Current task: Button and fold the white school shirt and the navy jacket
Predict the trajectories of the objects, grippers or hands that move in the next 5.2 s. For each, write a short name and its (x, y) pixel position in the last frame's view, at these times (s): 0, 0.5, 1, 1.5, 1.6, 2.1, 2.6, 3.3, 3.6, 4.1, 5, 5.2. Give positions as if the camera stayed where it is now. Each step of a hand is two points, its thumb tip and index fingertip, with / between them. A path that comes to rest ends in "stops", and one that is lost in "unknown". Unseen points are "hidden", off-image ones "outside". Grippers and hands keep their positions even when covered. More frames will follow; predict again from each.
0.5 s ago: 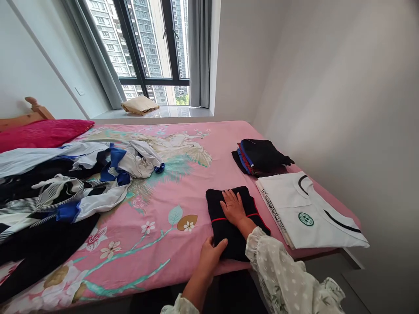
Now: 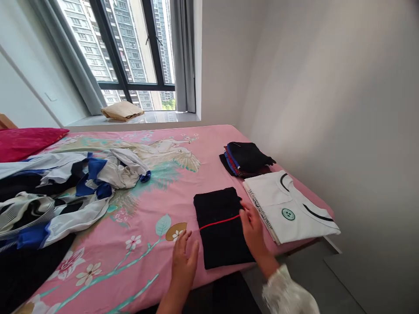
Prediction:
navy jacket with red trim: (223, 228) (223, 228) (230, 218) (203, 236) (200, 235) (205, 233) (202, 233) (202, 228) (201, 237) stops
left hand: (197, 242)/(192, 231) (242, 218)/(244, 210) unknown
right hand: (242, 215)/(241, 207) (257, 262)/(257, 260) (248, 214)/(247, 210) (199, 212)/(195, 208) (221, 207)/(213, 203) (226, 200)/(226, 192) (217, 217)/(219, 201) (227, 220)/(227, 221) (239, 249)/(241, 255) (237, 255)/(238, 253) (225, 208)/(229, 202) (224, 208)/(225, 207)

